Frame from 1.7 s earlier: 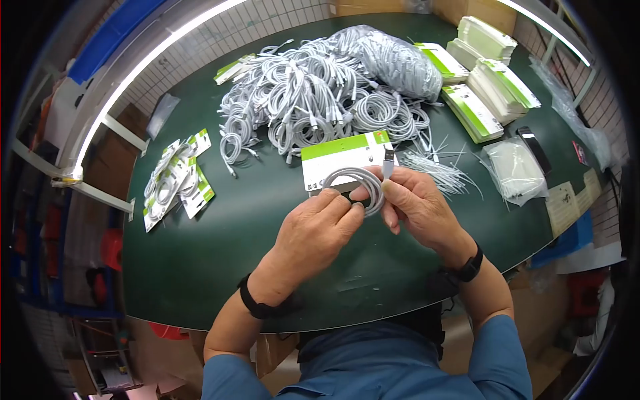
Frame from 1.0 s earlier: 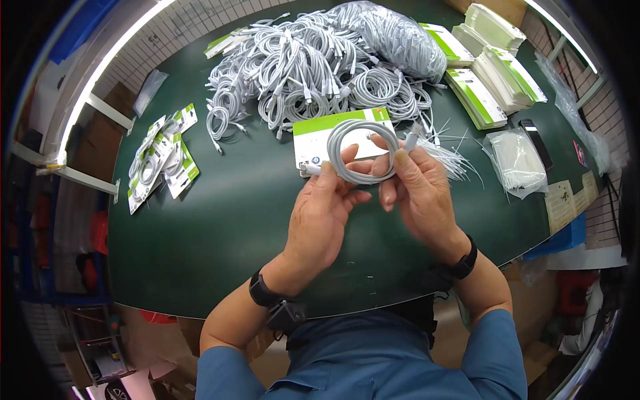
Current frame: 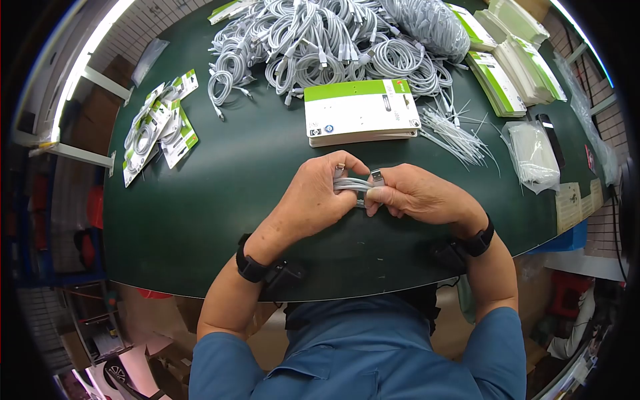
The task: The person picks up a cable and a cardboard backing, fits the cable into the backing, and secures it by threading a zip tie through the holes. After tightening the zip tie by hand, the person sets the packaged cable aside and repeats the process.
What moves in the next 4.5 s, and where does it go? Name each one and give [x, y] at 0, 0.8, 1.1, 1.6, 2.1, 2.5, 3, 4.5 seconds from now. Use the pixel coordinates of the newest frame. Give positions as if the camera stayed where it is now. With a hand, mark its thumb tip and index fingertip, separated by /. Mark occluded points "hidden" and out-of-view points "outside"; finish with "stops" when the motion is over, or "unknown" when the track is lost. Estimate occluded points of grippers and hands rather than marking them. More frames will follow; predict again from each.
coiled grey USB cable: [355, 187] [381, 134] [380, 129] [372, 132] [367, 161] [387, 155] [422, 112] [385, 128]
green and white backing card: [361, 108] [361, 108] [361, 108] [361, 108] [361, 108] [361, 108] [368, 106] [377, 178]
left hand: [348, 192]/[360, 178] [417, 200]/[430, 130] [402, 179]/[422, 130] [389, 186]/[403, 173] [353, 225]/[372, 213] [370, 218]/[383, 210] [371, 135]/[376, 95] [360, 183]/[366, 176]
right hand: [368, 191]/[374, 208] [415, 142]/[398, 171] [414, 142]/[397, 104] [410, 163]/[405, 109] [388, 215]/[382, 198] [402, 219]/[404, 202] [424, 152]/[428, 140] [385, 167]/[384, 154]

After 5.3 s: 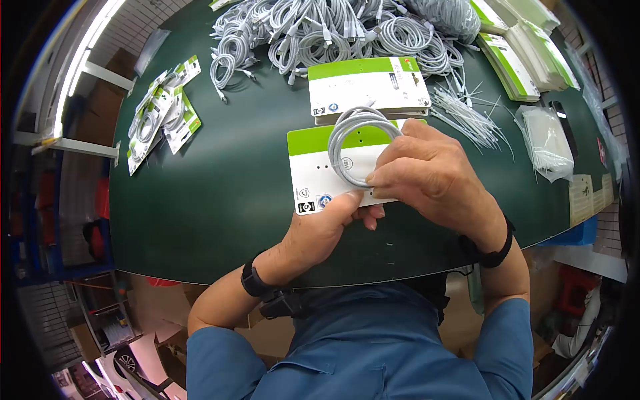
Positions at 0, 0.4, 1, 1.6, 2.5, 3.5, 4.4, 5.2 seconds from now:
coiled grey USB cable: [363, 147] [357, 144] [352, 143] [355, 143] [327, 112] [333, 120] [438, 266] [478, 297]
green and white backing card: [352, 165] [346, 162] [347, 159] [350, 153] [339, 121] [345, 128] [414, 240] [420, 280]
white zip tie: hidden hidden hidden hidden hidden [454, 124] [451, 143] [452, 237]
left hand: [356, 192]/[374, 180] [359, 174]/[369, 166] [348, 157]/[352, 149] [349, 152]/[354, 146] [320, 118]/[313, 106] [327, 124]/[319, 110] [391, 234]/[409, 215] [390, 268]/[419, 256]
right hand: [383, 192]/[379, 180] [371, 191]/[371, 179] [372, 191]/[362, 178] [370, 191]/[369, 181] [461, 132]/[466, 130] [466, 119]/[467, 122] [446, 148]/[452, 140] [427, 235]/[433, 230]

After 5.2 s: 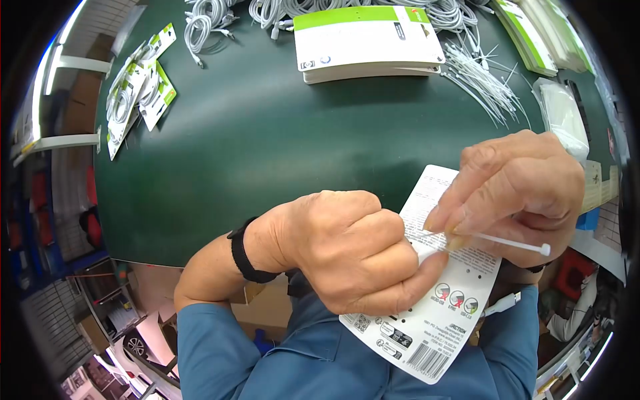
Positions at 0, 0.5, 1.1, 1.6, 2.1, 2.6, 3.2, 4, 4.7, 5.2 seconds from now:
coiled grey USB cable: [500, 305] [503, 299] [507, 282] [415, 89] [414, 19] [406, 19] [414, 27] [423, 26] [423, 31] [430, 38]
green and white backing card: [435, 280] [435, 280] [437, 274] [386, 62] [407, 15] [396, 13] [397, 29] [406, 20] [409, 24] [416, 33]
white zip tie: [485, 237] [458, 243] [441, 196] [379, 157] [406, 93] [404, 142] [430, 129] [423, 151] [433, 162] [434, 77]
left hand: [398, 259]/[436, 252] [402, 260]/[428, 242] [410, 242]/[435, 231] [391, 119]/[384, 81] [397, 31]/[383, 11] [393, 31]/[375, 13] [398, 41]/[383, 21] [400, 29]/[381, 4] [399, 35]/[387, 11] [413, 55]/[403, 31]
right hand: [450, 229]/[462, 228] [440, 230]/[439, 233] [433, 216]/[438, 204] [561, 110]/[586, 97] [426, 121]/[421, 92] [414, 142]/[406, 126] [413, 98]/[417, 88] [421, 131]/[427, 110] [403, 130]/[423, 122] [434, 85]/[470, 81]

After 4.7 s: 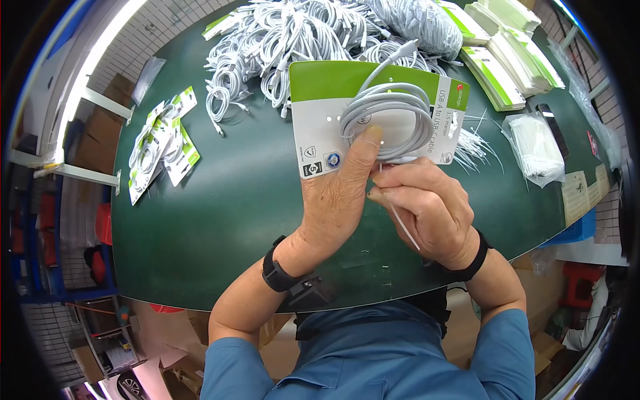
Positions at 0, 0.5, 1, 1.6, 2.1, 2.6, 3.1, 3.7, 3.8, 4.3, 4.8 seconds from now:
coiled grey USB cable: [387, 122] [394, 124] [390, 126] [392, 132] [390, 131] [399, 134] [396, 131] [409, 152] [420, 162] [428, 182] [420, 186]
green and white backing card: [378, 118] [384, 123] [382, 122] [382, 120] [379, 118] [386, 124] [389, 126] [406, 135] [418, 145] [423, 162] [418, 170]
white zip tie: [397, 214] [393, 157] [397, 144] [388, 162] [386, 168] [388, 171] [387, 176] [398, 180] [407, 187] [410, 197] hidden
left hand: [370, 131]/[364, 108] [381, 141]/[376, 121] [383, 143]/[381, 131] [379, 140]/[375, 123] [376, 138]/[374, 121] [388, 154]/[388, 136] [385, 149]/[391, 139] [390, 154]/[392, 136] [403, 169]/[404, 148] [411, 185]/[411, 159] [405, 188]/[404, 158]
right hand: [377, 195]/[386, 189] [394, 162]/[416, 156] [393, 167]/[386, 150] [404, 190]/[394, 178] [400, 182]/[398, 178] [397, 168]/[397, 165] [393, 176]/[394, 166] [468, 122]/[461, 102] [437, 161]/[426, 139] [425, 187]/[421, 163] [404, 148]/[412, 142]

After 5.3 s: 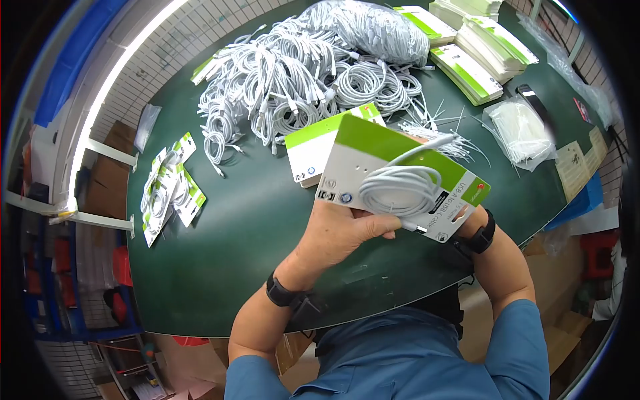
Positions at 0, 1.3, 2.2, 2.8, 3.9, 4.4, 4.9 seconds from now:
coiled grey USB cable: [400, 190] [367, 235] [354, 226] [342, 189] [349, 213] [357, 217] [350, 213]
green and white backing card: [398, 178] [379, 220] [347, 207] [341, 180] [350, 197] [352, 202] [350, 203]
white zip tie: hidden hidden [359, 196] [340, 209] hidden [339, 195] [334, 193]
left hand: [395, 220]/[391, 190] [374, 235]/[365, 223] [350, 207]/[342, 201] [289, 192]/[268, 170] [340, 216]/[340, 190] [337, 215]/[341, 206] [334, 218]/[334, 211]
right hand: [382, 191]/[381, 170] [361, 193]/[370, 187] [367, 181]/[368, 180] [377, 168]/[375, 150] [365, 201]/[364, 192] [364, 207]/[368, 194] [366, 205]/[370, 196]

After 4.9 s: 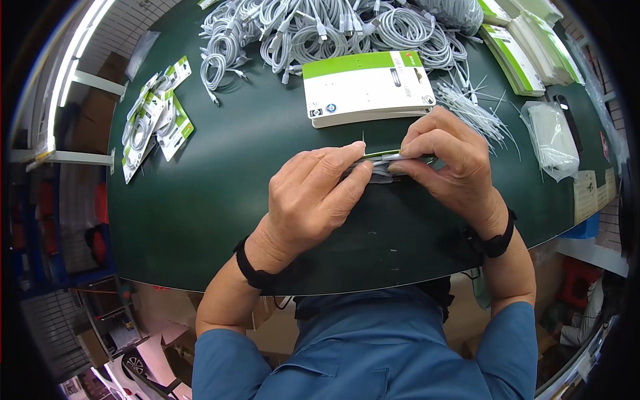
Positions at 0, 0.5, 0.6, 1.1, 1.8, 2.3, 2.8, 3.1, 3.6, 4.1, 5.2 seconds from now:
coiled grey USB cable: [380, 170] [379, 166] [379, 167] [378, 170] [374, 167] [396, 173] [421, 194] [418, 194] [421, 203] stops
green and white backing card: [382, 158] [381, 154] [380, 153] [380, 155] [383, 158] [404, 165] [429, 188] [427, 188] [428, 198] stops
white zip tie: [364, 141] [361, 140] [361, 139] [363, 142] [369, 137] [393, 142] [410, 161] [404, 158] [410, 170] [411, 175] hidden
white zip tie: hidden hidden hidden hidden [446, 122] [448, 126] [454, 132] [427, 137] [415, 143] [411, 144] [408, 173]
left hand: [356, 172]/[362, 164] [348, 168]/[355, 160] [347, 170]/[354, 161] [346, 169]/[355, 162] [344, 166]/[353, 158] [365, 167]/[377, 162] [389, 188]/[401, 186] [387, 190]/[395, 186] [392, 199]/[402, 194] [389, 199]/[400, 197] [395, 203]/[402, 196]
right hand: [399, 165]/[410, 155] [402, 162]/[407, 153] [401, 164]/[407, 154] [396, 167]/[400, 156] [458, 130]/[465, 129] [461, 118]/[463, 114] [455, 105]/[449, 108] [423, 123]/[424, 131] [411, 130]/[411, 138] [407, 137]/[409, 145] [403, 160]/[404, 166]

